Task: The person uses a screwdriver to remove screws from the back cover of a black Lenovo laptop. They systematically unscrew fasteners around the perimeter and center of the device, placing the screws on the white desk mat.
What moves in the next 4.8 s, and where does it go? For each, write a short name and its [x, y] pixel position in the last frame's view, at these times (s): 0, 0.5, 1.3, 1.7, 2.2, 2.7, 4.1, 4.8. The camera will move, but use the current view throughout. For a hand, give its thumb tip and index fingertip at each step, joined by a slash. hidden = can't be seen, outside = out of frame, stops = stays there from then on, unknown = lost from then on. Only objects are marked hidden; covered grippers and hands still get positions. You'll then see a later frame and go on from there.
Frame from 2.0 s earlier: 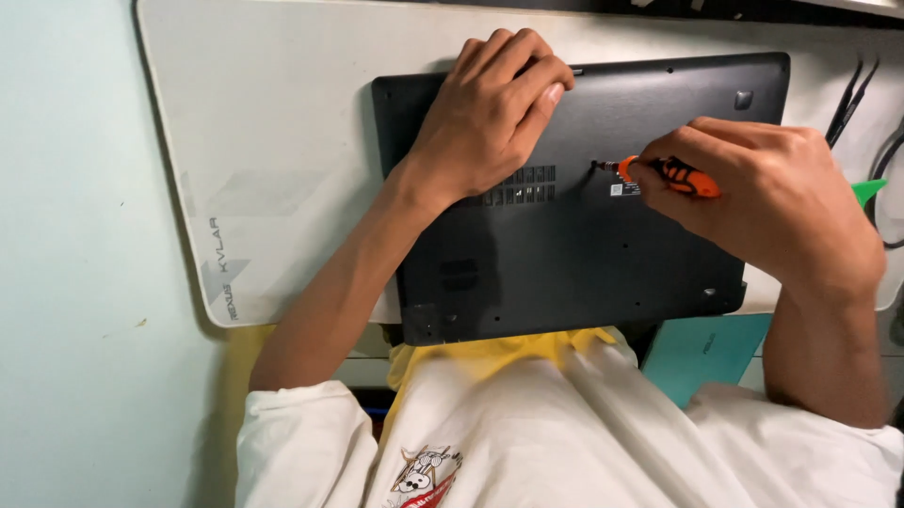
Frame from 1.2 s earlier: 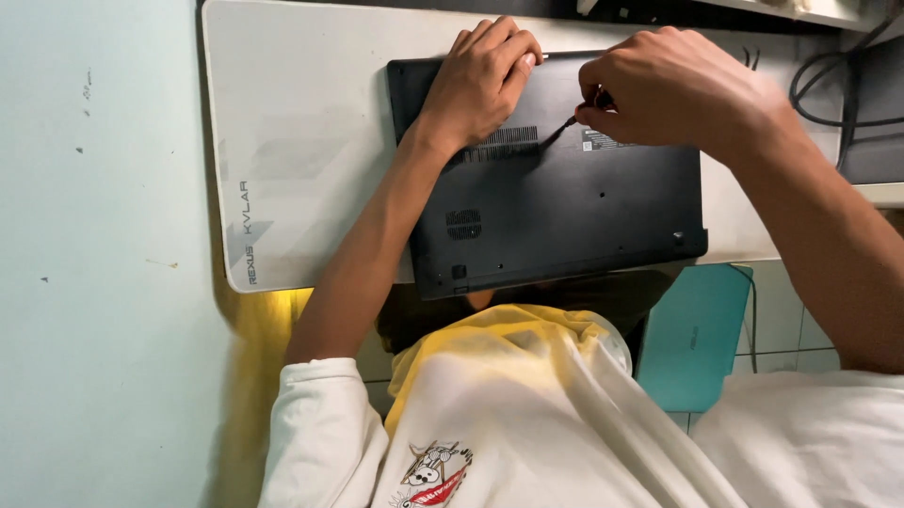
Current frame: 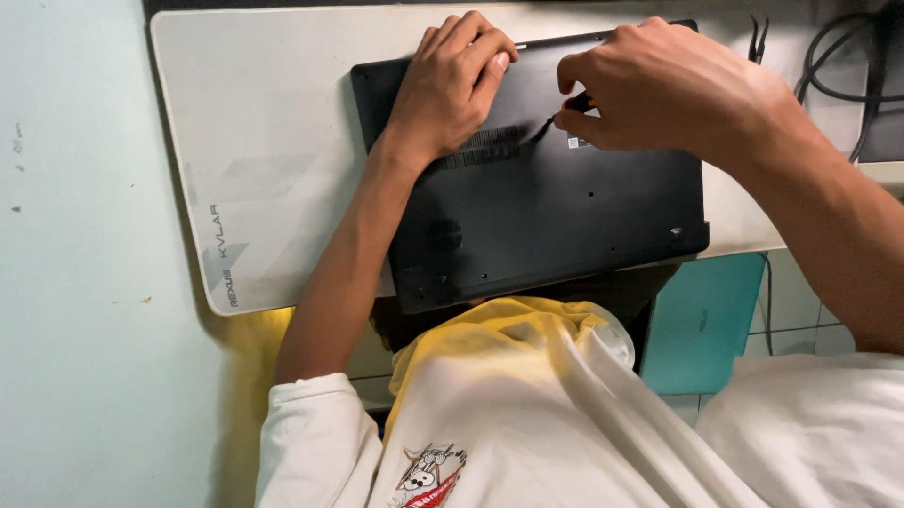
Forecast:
orange and black screwdriver: [578, 104] [548, 123] [548, 124] [548, 124] [552, 124] [575, 100] stops
left hand: [498, 56]/[509, 61] [498, 55]/[509, 61] [494, 58]/[499, 65] [496, 54]/[503, 61] [499, 58]/[507, 63] [519, 112]/[518, 49] [525, 77]/[522, 50] [525, 76]/[521, 50]
right hand: [563, 116]/[582, 96] [577, 108]/[617, 110] [519, 126]/[578, 119] [533, 83]/[592, 95] [546, 103]/[570, 90] [546, 120]/[589, 73] [558, 95]/[598, 86] [536, 102]/[585, 78]

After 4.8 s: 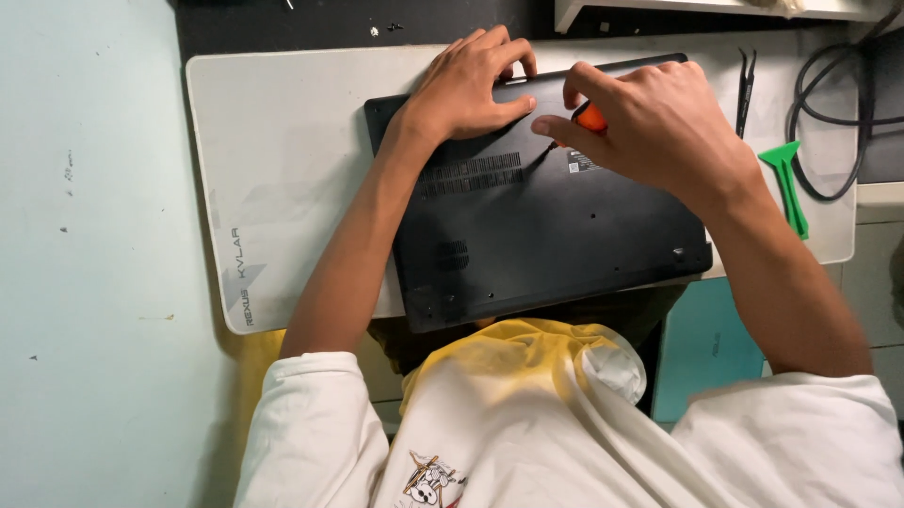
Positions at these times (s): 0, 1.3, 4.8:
orange and black screwdriver: [583, 123] [636, 39] [395, 137]
left hand: [531, 102]/[526, 79] [395, 23]/[395, 27] unknown
right hand: [541, 124]/[587, 102] [632, 46]/[653, 25] [387, 125]/[452, 133]

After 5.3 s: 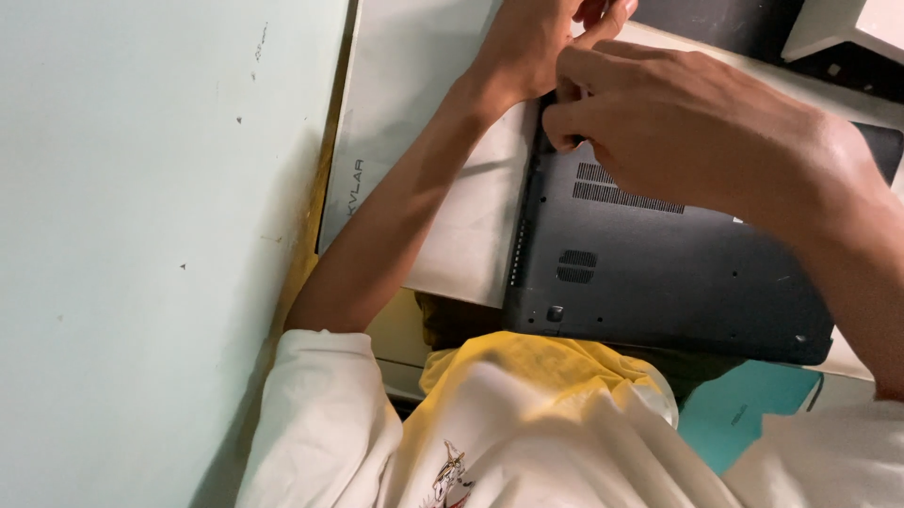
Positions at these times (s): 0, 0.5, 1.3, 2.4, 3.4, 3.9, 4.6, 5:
orange and black screwdriver: [593, 126] [595, 124] [594, 121] [589, 114] [592, 118] [648, 88] [742, 9] [723, 16]
small black screw: hidden hidden hidden hidden hidden [569, 124] [640, 13] hidden
left hand: [617, 7]/[592, 25] outside/[603, 15] outside/[572, 24] outside/[594, 28] outside/[590, 21] outside/[590, 13] [642, 21]/[636, 21] outside
right hand: [599, 136]/[590, 159] [582, 145]/[589, 96] [592, 127]/[589, 95] [593, 129]/[592, 79] [582, 132]/[590, 89] [643, 84]/[653, 68] outside [730, 3]/[742, 8]

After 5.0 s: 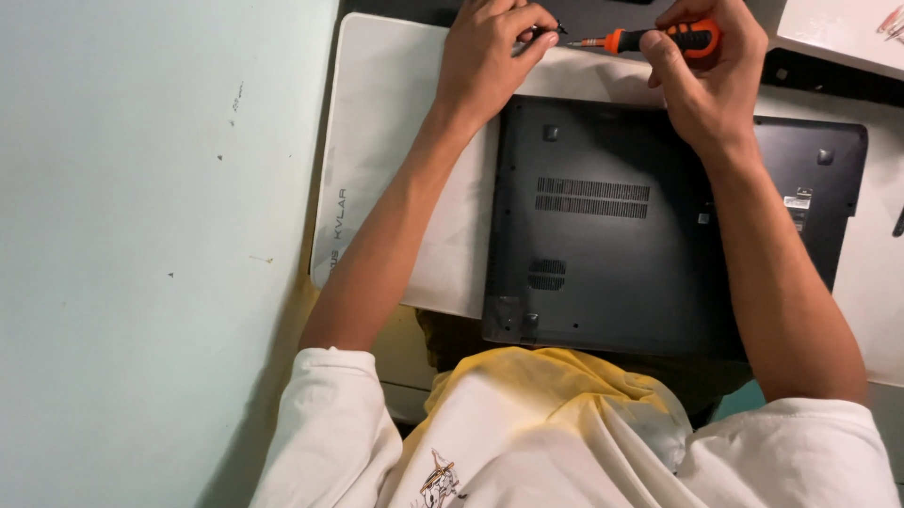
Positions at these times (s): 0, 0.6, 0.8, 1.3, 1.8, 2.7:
orange and black screwdriver: [650, 41] [590, 89] [567, 82] [544, 68] [532, 75] [899, 244]
left hand: [554, 35]/[550, 33] [506, 55]/[519, 73] [485, 78]/[516, 98] [482, 84]/[515, 101] [485, 82]/[513, 99] [500, 88]/[487, 102]
right hand: [653, 30]/[665, 32] [583, 80]/[596, 75] [564, 73]/[567, 66] [530, 73]/[601, 84] [525, 82]/[553, 83] [895, 274]/[875, 294]

